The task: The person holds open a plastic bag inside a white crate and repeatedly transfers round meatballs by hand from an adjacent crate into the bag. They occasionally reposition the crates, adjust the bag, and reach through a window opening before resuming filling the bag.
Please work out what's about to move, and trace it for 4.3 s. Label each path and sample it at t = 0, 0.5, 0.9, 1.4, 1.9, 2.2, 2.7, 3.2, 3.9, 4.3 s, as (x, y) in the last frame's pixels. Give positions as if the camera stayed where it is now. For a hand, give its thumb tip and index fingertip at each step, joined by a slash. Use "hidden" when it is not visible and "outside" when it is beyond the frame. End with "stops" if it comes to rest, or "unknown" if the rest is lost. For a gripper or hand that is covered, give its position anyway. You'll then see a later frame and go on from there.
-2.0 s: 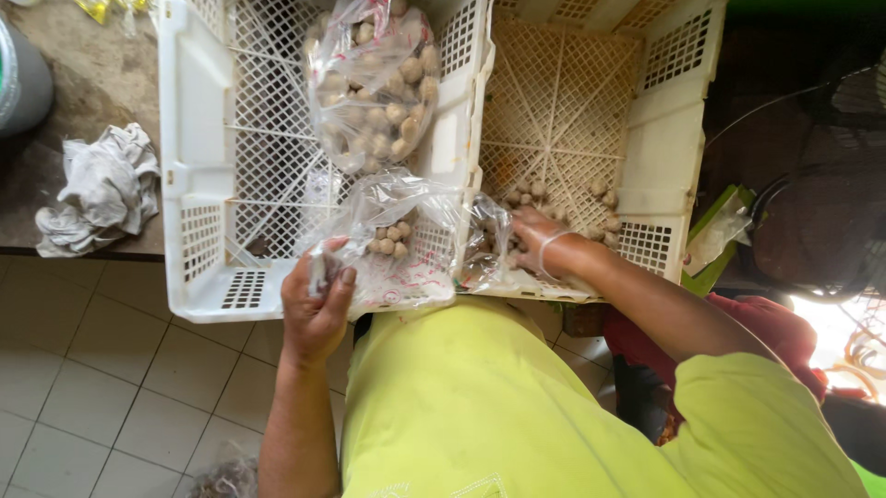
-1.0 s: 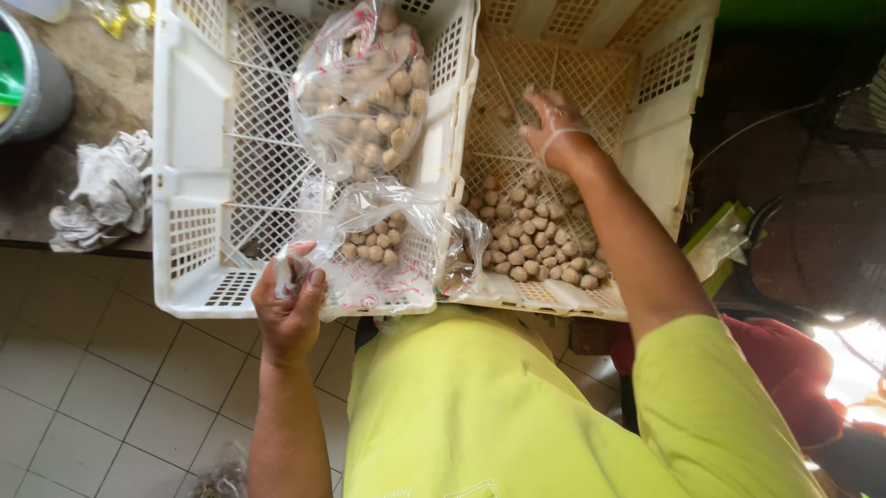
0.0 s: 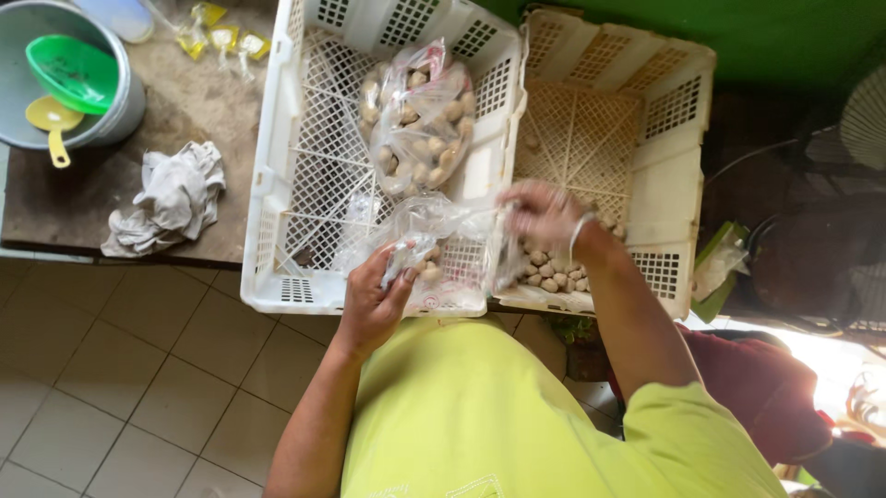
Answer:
open clear plastic bag with small meatballs: (429, 249) (436, 252) (429, 253) (445, 253) (446, 256) (451, 256) (441, 256) stops
left hand: (411, 270)/(413, 244) (404, 269)/(401, 243) (403, 268)/(400, 242) (421, 270)/(408, 237) (413, 273)/(418, 251) (415, 278)/(421, 257) (392, 271)/(391, 260) (390, 257)/(387, 250) (402, 242)/(394, 233) (405, 248)/(399, 242)
right hand: (504, 221)/(496, 203) (522, 147)/(525, 147) (512, 265)/(495, 242) (580, 277)/(584, 267) (586, 275)/(598, 268) (590, 272)/(602, 269) (579, 271)/(581, 254) (572, 205)/(569, 195) (540, 239)/(526, 220) (534, 214)/(530, 189)

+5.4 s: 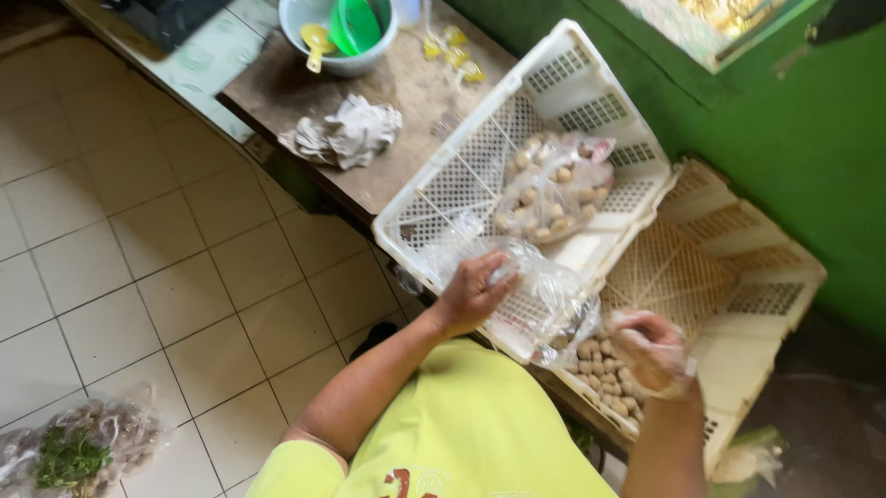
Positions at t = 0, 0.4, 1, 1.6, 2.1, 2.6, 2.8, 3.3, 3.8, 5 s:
left hand: (516, 276)/(515, 272) (517, 275)/(515, 269) (523, 276)/(523, 264) (527, 283)/(527, 287) (518, 284)/(513, 292) (513, 285)/(516, 283) (508, 282)/(512, 282) (491, 284)/(499, 282) (509, 287)/(515, 284) (519, 288)/(525, 286)
right hand: (631, 336)/(626, 323) (604, 327)/(606, 306) (607, 341)/(610, 319) (543, 338)/(548, 310) (625, 377)/(641, 350) (634, 363)/(643, 357) (633, 359)/(623, 334) (610, 342)/(611, 315) (623, 338)/(620, 331) (664, 311)/(665, 311)

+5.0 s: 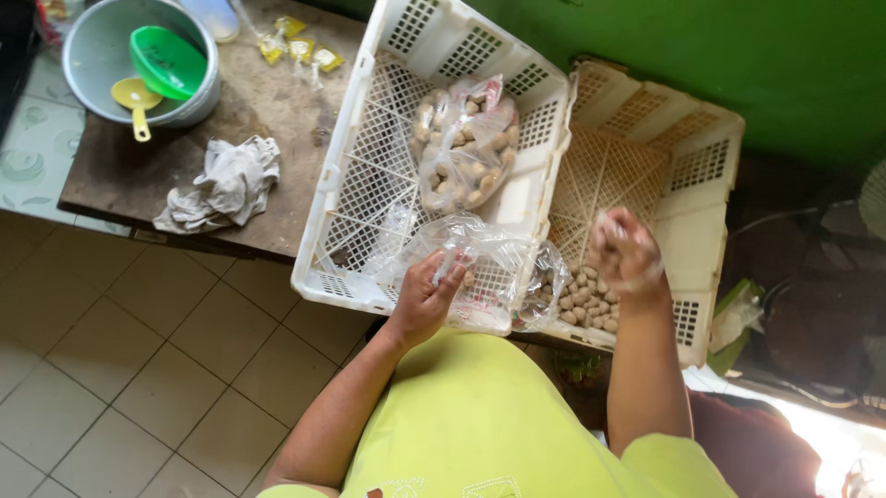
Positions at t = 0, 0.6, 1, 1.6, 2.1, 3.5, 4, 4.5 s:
left hand: (461, 267)/(468, 260) (452, 273)/(460, 266) (449, 276)/(457, 269) (454, 275)/(462, 268) (445, 278)/(454, 271) (446, 269)/(452, 262) (444, 271)/(452, 264) (441, 262)/(448, 257)
right hand: (607, 221)/(607, 220) (605, 248)/(618, 224) (621, 280)/(607, 260) (570, 307)/(560, 284) (594, 277)/(587, 254) (589, 279)/(578, 263) (564, 265)/(556, 244) (591, 274)/(580, 268)

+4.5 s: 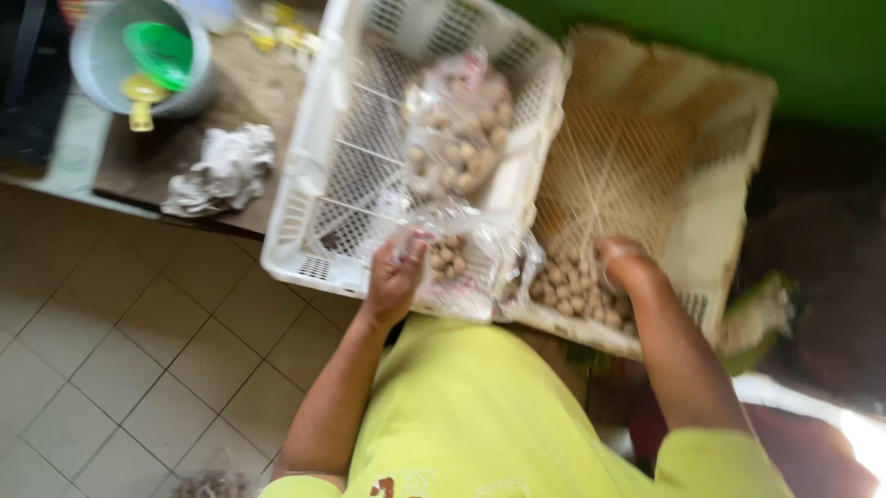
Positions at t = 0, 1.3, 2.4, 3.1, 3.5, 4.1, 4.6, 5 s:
left hand: (422, 246)/(432, 241) (432, 233)/(427, 227) (444, 244)/(442, 246) (410, 251)/(412, 244) (401, 237)/(402, 236) (413, 239)/(416, 236) (417, 248)/(422, 245) (419, 245)/(422, 244)
right hand: (602, 260)/(591, 254) (562, 244)/(568, 232) (571, 240)/(584, 232) (629, 284)/(613, 260) (587, 267)/(582, 263) (512, 276)/(501, 245) (601, 274)/(589, 257) (564, 281)/(553, 268)

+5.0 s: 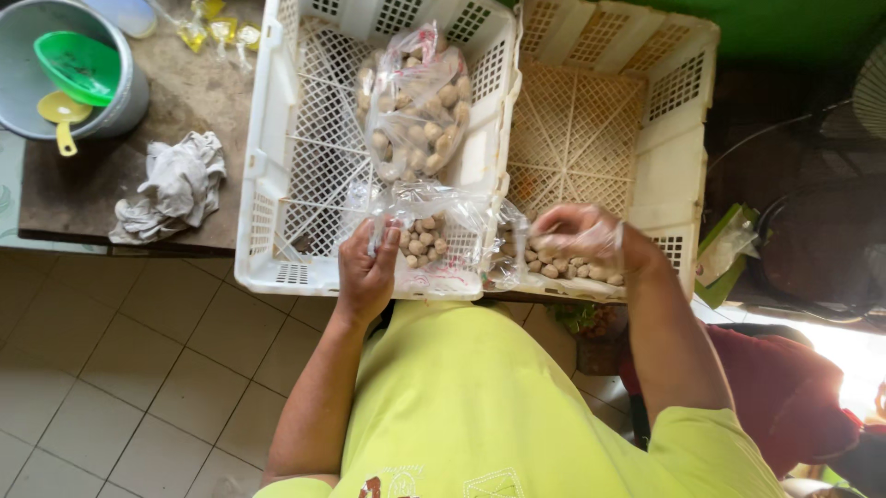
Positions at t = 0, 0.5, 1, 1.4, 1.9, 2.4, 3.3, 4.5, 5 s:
left hand: (395, 230)/(397, 228) (389, 228)/(395, 225) (391, 231)/(396, 226) (389, 230)/(393, 225) (393, 229)/(397, 224) (392, 232)/(398, 228) (392, 227)/(396, 223) (386, 238)/(391, 229) (376, 235)/(378, 226)
right hand: (543, 243)/(530, 232) (533, 222)/(521, 213) (514, 280)/(491, 258) (544, 218)/(534, 200) (509, 274)/(499, 260) (549, 190)/(549, 172) (509, 238)/(488, 206) (551, 192)/(547, 171) (610, 250)/(603, 240)

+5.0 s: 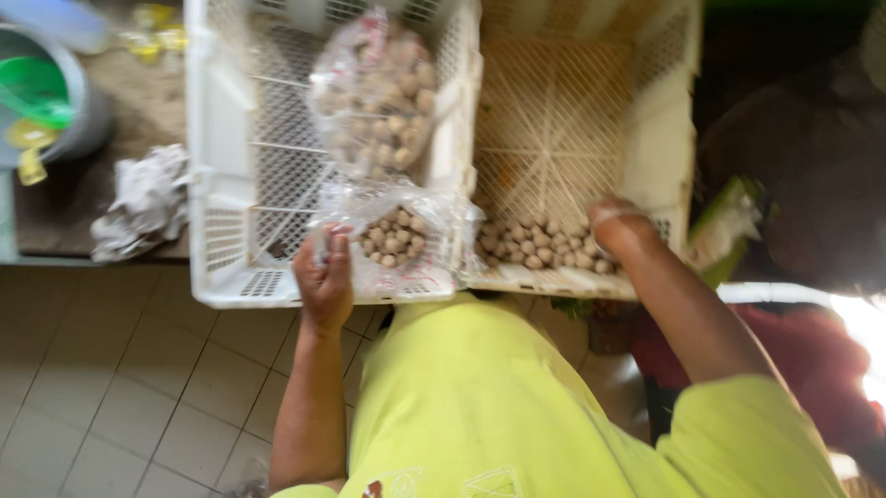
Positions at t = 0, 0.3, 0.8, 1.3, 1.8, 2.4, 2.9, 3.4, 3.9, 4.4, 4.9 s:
left hand: (341, 238)/(345, 228) (334, 221)/(338, 214) (351, 228)/(357, 224) (366, 237)/(375, 229) (362, 233)/(370, 235) (358, 239)/(365, 230) (350, 231)/(358, 224) (348, 230)/(354, 224) (354, 238)/(361, 231) (355, 239)/(363, 232) (346, 242)/(354, 234)
right hand: (605, 229)/(598, 218) (588, 196)/(586, 187) (476, 245)/(466, 216) (571, 224)/(558, 202) (539, 178)/(540, 175) (575, 216)/(569, 195) (566, 222)/(569, 207) (467, 255)/(450, 230) (500, 204)/(485, 187) (478, 216)/(465, 171) (479, 238)/(477, 203)

